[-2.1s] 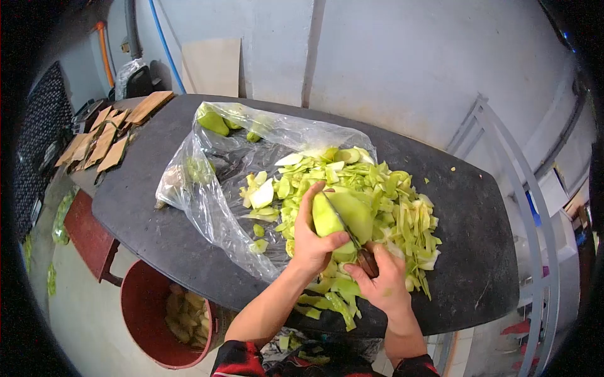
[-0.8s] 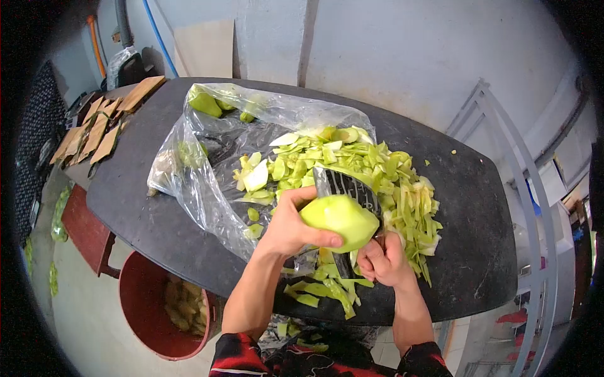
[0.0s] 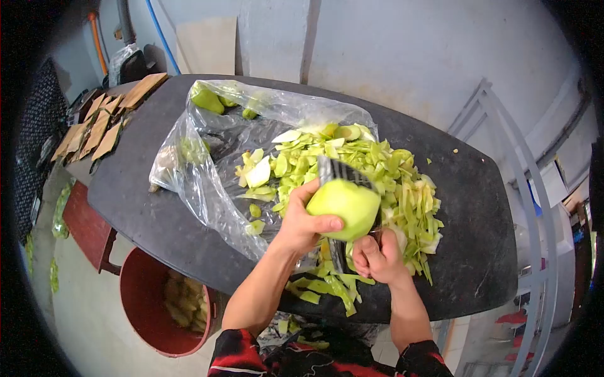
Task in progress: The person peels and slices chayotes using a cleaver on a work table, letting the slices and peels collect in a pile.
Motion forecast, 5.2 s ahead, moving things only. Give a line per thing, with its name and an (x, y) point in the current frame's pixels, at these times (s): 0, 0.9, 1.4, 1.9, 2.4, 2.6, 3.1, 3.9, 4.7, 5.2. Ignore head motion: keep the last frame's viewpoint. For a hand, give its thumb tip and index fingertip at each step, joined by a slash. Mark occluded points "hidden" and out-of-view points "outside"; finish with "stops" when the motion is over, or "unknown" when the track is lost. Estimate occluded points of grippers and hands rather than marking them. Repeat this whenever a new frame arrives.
cleaver with wooden handle: (347, 179) (325, 211) (328, 225) (330, 206) (360, 177) (355, 177) (390, 156) (367, 192) (356, 198) (357, 196)
peeled green chayote: (343, 210) (334, 207) (332, 197) (266, 171) (295, 180) (316, 188) (336, 190) (322, 177) (305, 177) (317, 185)
peeled chayote half: hidden hidden hidden (330, 172) (265, 190) stops
left hand: (343, 223)/(344, 187) (324, 203)/(328, 179) (325, 172)/(322, 169) (237, 161)/(252, 151) (268, 163)/(280, 157) (278, 163)/(301, 158) (297, 175)/(335, 167) (294, 161)/(331, 153) (276, 162)/(305, 148) (291, 174)/(318, 159)
right hand: (365, 238)/(361, 254) (355, 236)/(350, 260) (353, 216)/(346, 236) (348, 183)/(344, 200) (359, 202)/(363, 208) (341, 224)/(360, 213) (372, 195)/(387, 187) (398, 208)/(380, 221) (383, 213)/(375, 234) (376, 213)/(374, 245)

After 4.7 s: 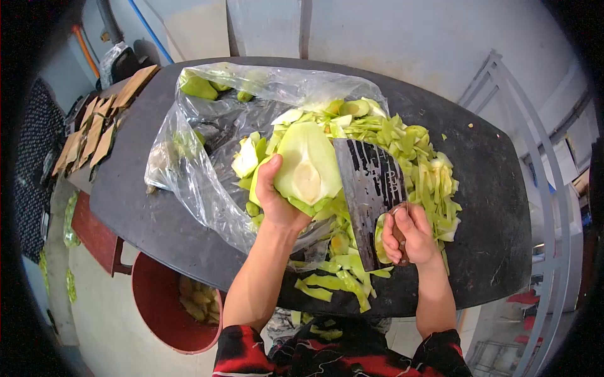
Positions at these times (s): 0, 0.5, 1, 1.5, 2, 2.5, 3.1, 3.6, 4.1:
cleaver with wooden handle: (369, 188) (370, 187) (374, 184) (375, 185) (374, 184) (370, 182) (377, 189) (334, 213) (319, 240)
peeled green chayote: (308, 169) (322, 177) (331, 181) (336, 184) (337, 186) (337, 188) (348, 203) (289, 160) (293, 171)
left hand: (270, 155)/(306, 133) (290, 168)/(321, 145) (303, 170)/(332, 149) (313, 171)/(335, 152) (310, 170)/(338, 157) (311, 173)/(337, 158) (330, 194)/(355, 170) (282, 171)/(277, 122) (270, 181)/(267, 130)
right hand: (401, 207)/(391, 229) (393, 207)/(391, 243) (393, 206)/(391, 242) (393, 207)/(390, 238) (394, 205)/(387, 228) (389, 205)/(383, 235) (408, 209)/(405, 228) (366, 250)/(378, 241) (368, 258)/(372, 257)

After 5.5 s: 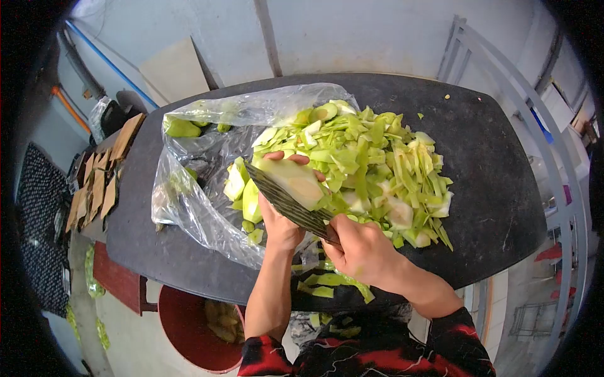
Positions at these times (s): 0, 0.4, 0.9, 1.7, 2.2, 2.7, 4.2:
cleaver with wooden handle: (291, 205) (297, 200) (328, 186) (324, 199) (323, 196) (323, 195) (322, 186)
peeled green chayote: (291, 183) (289, 183) (256, 185) (274, 200) (284, 199) (282, 197) (298, 191)
left hand: (308, 204)/(281, 153) (299, 201)/(282, 152) (226, 201)/(257, 149) (241, 200)/(273, 157) (251, 196)/(282, 155) (251, 192)/(278, 154) (290, 171)/(295, 164)
right hand: (325, 247)/(336, 234) (323, 238)/(335, 230) (356, 220)/(363, 236) (352, 216)/(366, 241) (348, 212)/(359, 239) (343, 215)/(357, 244) (341, 194)/(344, 214)

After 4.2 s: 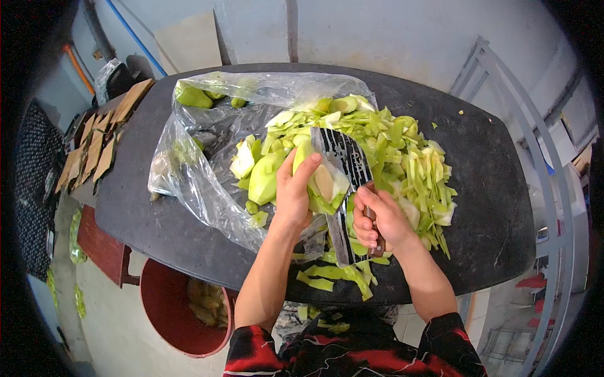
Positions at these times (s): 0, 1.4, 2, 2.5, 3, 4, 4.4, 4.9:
cleaver with wooden handle: (344, 175) (346, 172) (369, 137) (352, 157) (348, 178) (357, 167) stops
peeled green chayote: (319, 177) (323, 179) (286, 165) (282, 161) (291, 169) (313, 177) (322, 180) (326, 180)
chayote slice with seed core: hidden hidden (350, 135) (327, 156) stops
left hand: (317, 155)/(320, 149) (313, 161)/(322, 152) (252, 145)/(286, 133) (243, 149)/(273, 137) (257, 149)/(286, 137) unknown
right hand: (362, 187)/(362, 207) (366, 191)/(363, 210) (375, 155)/(375, 174) (376, 178)/(369, 185) (374, 197)/(370, 210) (372, 193)/(372, 223) (373, 190)/(376, 221) (371, 187)/(371, 220)

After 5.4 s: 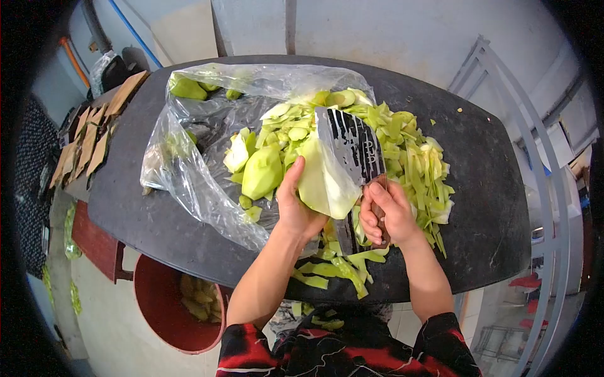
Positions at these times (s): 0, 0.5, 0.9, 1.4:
cleaver with wooden handle: (350, 162) (303, 194) (293, 197) (300, 204)
peeled green chayote: (327, 177) (276, 160) (281, 160) (266, 157)
left hand: (295, 157)/(327, 146) (250, 176)/(251, 123) (263, 202)/(249, 126) (247, 198)/(229, 130)
right hand: (375, 181)/(375, 207) (332, 235)/(347, 227) (326, 242)/(339, 231) (329, 247)/(342, 239)

